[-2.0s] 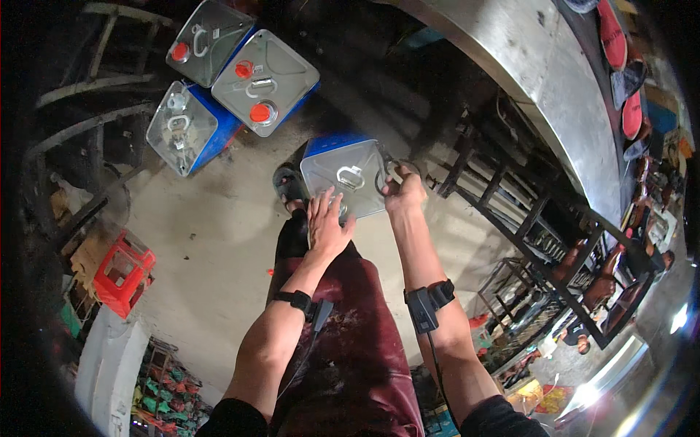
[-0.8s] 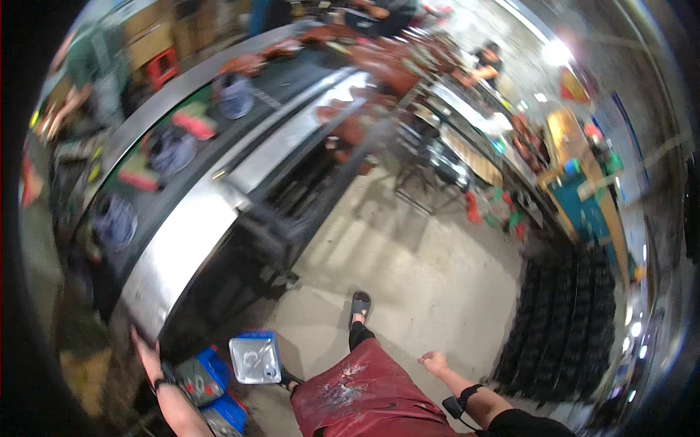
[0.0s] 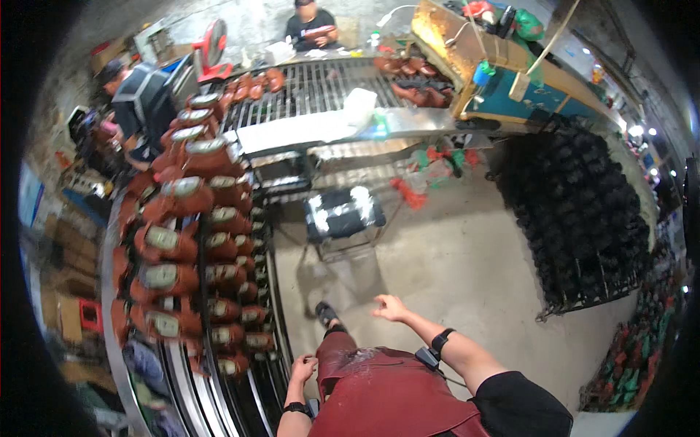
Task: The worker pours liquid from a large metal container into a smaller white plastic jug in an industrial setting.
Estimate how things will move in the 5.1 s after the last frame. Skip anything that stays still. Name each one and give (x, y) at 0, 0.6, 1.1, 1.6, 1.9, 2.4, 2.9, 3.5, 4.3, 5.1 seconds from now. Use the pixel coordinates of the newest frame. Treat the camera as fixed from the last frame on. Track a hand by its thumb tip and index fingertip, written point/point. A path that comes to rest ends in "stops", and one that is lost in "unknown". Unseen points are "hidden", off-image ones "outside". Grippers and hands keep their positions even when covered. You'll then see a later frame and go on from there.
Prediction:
white plastic jug: (359, 108) (359, 108) (359, 108) (359, 108) (359, 108) (365, 114) (357, 107) (312, 92) (292, 41) (312, 250)
small white glue brush: hidden hidden (359, 119) (370, 129) (370, 141) (387, 115) (387, 115) (387, 115) (387, 115) hidden
left hand: (316, 361)/(311, 356) (327, 216)/(324, 217) (326, 135)/(328, 129) (328, 130)/(330, 125) (322, 120)/(325, 114) (357, 115)/(383, 102) (346, 104)/(365, 90) (311, 83)/(313, 68) (289, 25)/(284, 33) (318, 258)/(318, 273)
right hand: (370, 314)/(374, 299) (377, 183)/(385, 166) (364, 132)/(364, 127) (375, 143)/(375, 141) (374, 156)/(374, 154) (383, 128)/(383, 128) (361, 136)/(371, 133) (359, 139)/(370, 131) (361, 140)/(372, 132) (345, 247)/(341, 247)

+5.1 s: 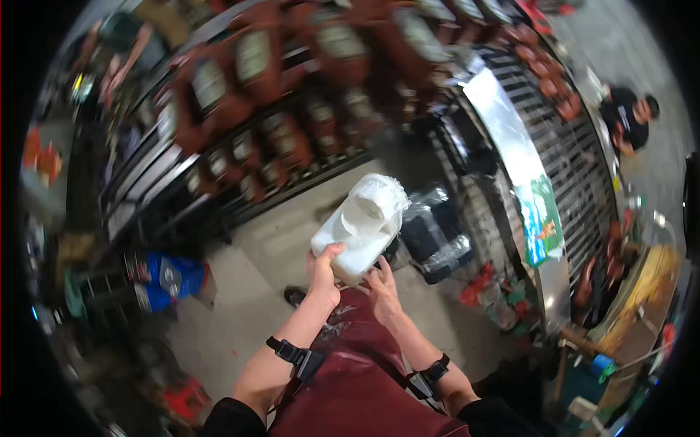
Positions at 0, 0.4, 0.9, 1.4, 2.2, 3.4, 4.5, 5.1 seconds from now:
blue metal can with open spout: (182, 277) (182, 277) (182, 277) (183, 272) (157, 285) (76, 207) (77, 233) (74, 233)
white plastic jug: (359, 227) (203, 300) (153, 330) (160, 338) (155, 341) (108, 265) (112, 244) (105, 245)
left hand: (340, 248)/(331, 244) (205, 323)/(217, 320) (160, 340)/(168, 333) (159, 350)/(170, 346) (157, 353)/(164, 346) (107, 274)/(115, 270) (110, 251)/(119, 251) (105, 253)/(112, 252)
right hand: (371, 270)/(376, 257) (211, 315)/(220, 302) (145, 311)/(157, 309) (178, 272)/(177, 266) (151, 288)/(156, 285) (72, 196)/(76, 194) (75, 225)/(77, 226) (74, 227)/(76, 228)

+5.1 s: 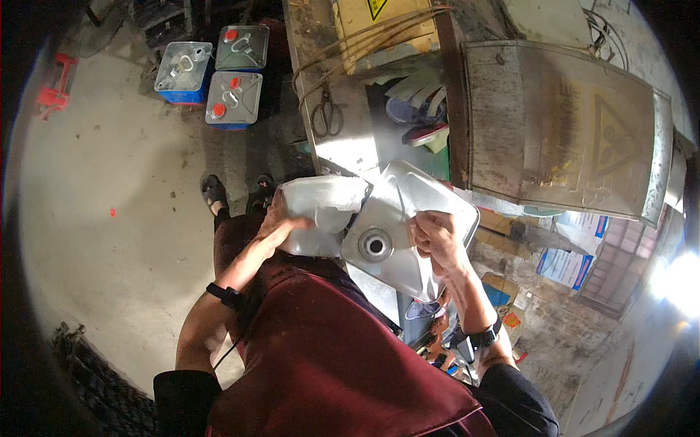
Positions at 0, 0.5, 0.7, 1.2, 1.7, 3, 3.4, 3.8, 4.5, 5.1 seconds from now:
blue metal can with open spout: (409, 229) (374, 216) (356, 210) (344, 204) (338, 202) (338, 201) (335, 199) (331, 200) stops
white plastic jug: (319, 214) (290, 203) (281, 203) (274, 201) (270, 199) (258, 199) (255, 194) (255, 192) stops
left hand: (307, 225)/(294, 190) (279, 217)/(264, 191) (272, 214)/(255, 190) (264, 211)/(251, 193) (261, 210)/(258, 195) (249, 211)/(256, 200) (245, 203)/(250, 193) (246, 197)/(249, 188) (247, 199)/(251, 188) (240, 199)/(246, 193)
right hand: (418, 211)/(413, 225) (379, 184)/(372, 199) (358, 176)/(355, 188) (339, 165)/(335, 172) (323, 160)/(319, 165) (309, 162)/(316, 155) (310, 154)/(308, 151) (307, 153)/(305, 151) (306, 152)/(302, 152) (302, 149)/(298, 151)

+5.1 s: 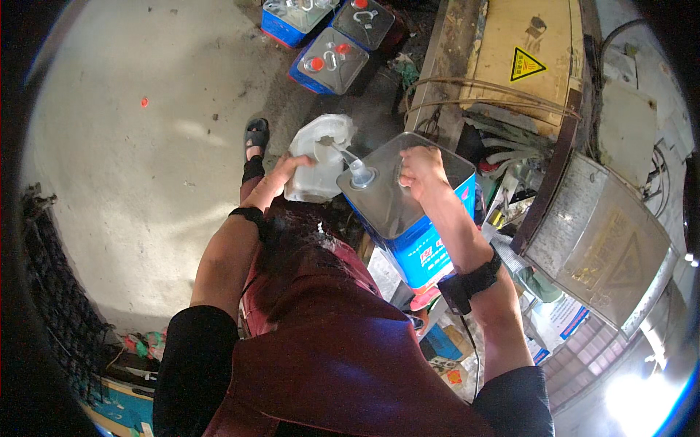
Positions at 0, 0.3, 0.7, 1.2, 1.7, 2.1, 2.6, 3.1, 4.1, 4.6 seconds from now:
left hand: (308, 160)/(311, 156) (314, 160)/(313, 149) (313, 158)/(311, 146) (316, 157)/(313, 146) (313, 158)/(306, 146) (311, 157)/(308, 143) (307, 155)/(303, 143) stops

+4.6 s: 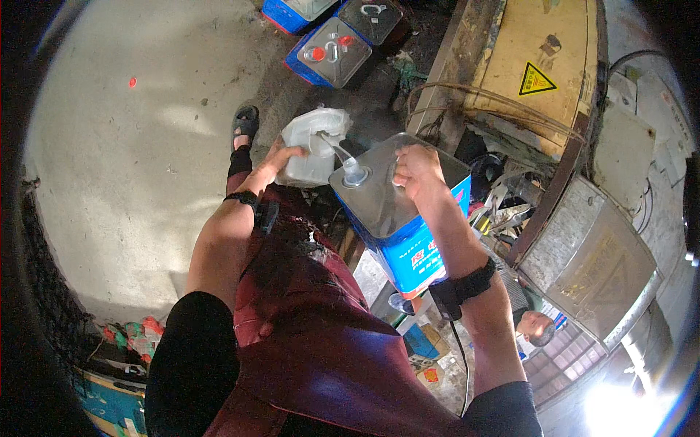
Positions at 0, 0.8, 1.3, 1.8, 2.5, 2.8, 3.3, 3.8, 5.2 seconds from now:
blue metal can with open spout: (402, 209) (402, 208) (402, 209) (403, 209) (407, 211) (410, 212) (416, 219) (432, 234) (462, 281)
white plastic jug: (312, 147) (311, 149) (312, 150) (317, 148) (322, 150) (325, 150) (329, 157) (336, 172) (347, 200)
left hand: (304, 151)/(296, 134) (303, 154)/(296, 142) (304, 153)/(299, 139) (306, 154)/(297, 133) (313, 158)/(301, 137) (315, 160)/(299, 134) (320, 167)/(309, 138) (324, 181)/(316, 158) (329, 210)/(325, 171)
right hand: (404, 152)/(400, 152) (403, 147)/(398, 151) (405, 147)/(398, 150) (404, 149)/(399, 151) (412, 158)/(407, 158) (417, 163)/(412, 163) (428, 171)/(423, 175) (449, 201)/(444, 207) (494, 271)/(487, 275)

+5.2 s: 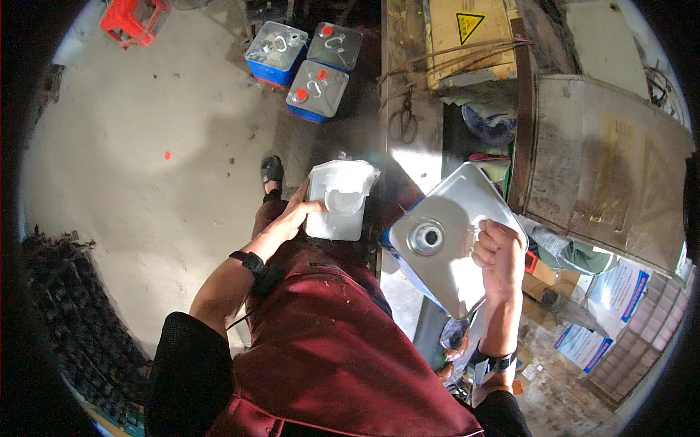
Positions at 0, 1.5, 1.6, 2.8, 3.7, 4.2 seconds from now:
blue metal can with open spout: (451, 240) (259, 164) (243, 144) (257, 109) (252, 97) (252, 97)
white plastic jug: (339, 200) (159, 160) (147, 157) (176, 160) (214, 88) (198, 121)
left hand: (320, 209)/(317, 181) (144, 178)/(163, 162) (133, 176)/(151, 160) (156, 171)/(168, 171) (195, 82)/(204, 83) (179, 121)/(187, 126)
right hand: (490, 220)/(483, 227) (310, 172)/(311, 184) (278, 143)/(278, 151) (244, 108)/(246, 111) (311, 176)/(314, 176) (297, 97)/(315, 92)

